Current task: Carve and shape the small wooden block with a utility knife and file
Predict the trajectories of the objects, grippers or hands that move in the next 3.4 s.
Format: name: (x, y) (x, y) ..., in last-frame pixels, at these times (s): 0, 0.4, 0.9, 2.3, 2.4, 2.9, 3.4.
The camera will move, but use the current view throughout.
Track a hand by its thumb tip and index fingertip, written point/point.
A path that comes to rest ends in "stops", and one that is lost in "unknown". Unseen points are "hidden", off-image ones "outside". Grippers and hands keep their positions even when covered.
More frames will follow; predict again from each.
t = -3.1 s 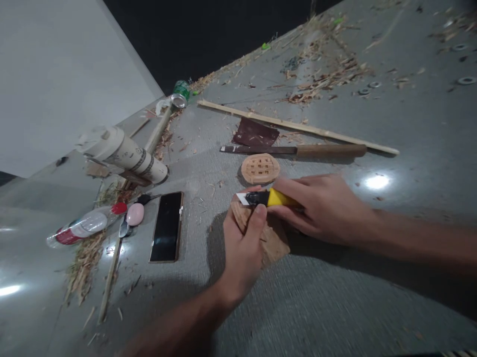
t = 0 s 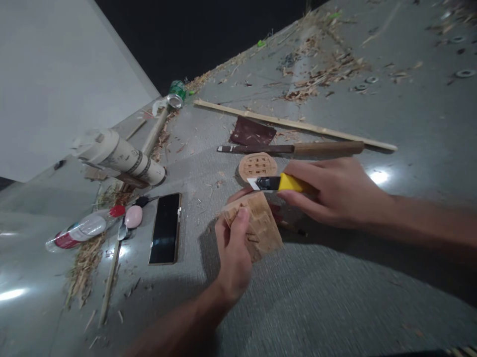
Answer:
small wooden block: (254, 226) (254, 227) (250, 222) (251, 217) (250, 217) (249, 217) (246, 217)
yellow and black utility knife: (282, 182) (283, 185) (283, 191) (277, 207) (276, 207) (273, 205) (271, 205)
left hand: (244, 204)/(252, 197) (246, 213)/(257, 203) (266, 219)/(255, 192) (278, 211)/(259, 186) (276, 210)/(259, 187) (268, 206)/(255, 188) (265, 204)/(251, 189)
right hand: (279, 191)/(293, 191) (279, 194)/(292, 191) (281, 202)/(289, 195) (278, 217)/(285, 208) (277, 217)/(285, 207) (271, 217)/(283, 211) (270, 214)/(282, 211)

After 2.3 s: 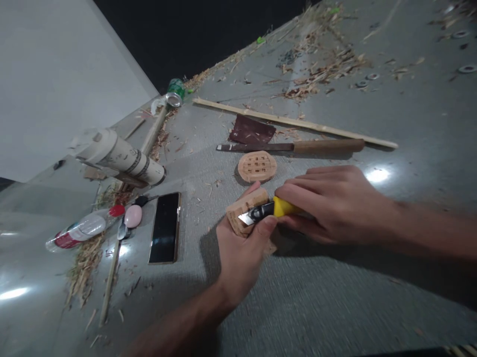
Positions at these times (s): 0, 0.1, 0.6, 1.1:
left hand: (277, 210)/(259, 185) (275, 209)/(258, 186) (267, 205)/(254, 187) (264, 203)/(250, 188)

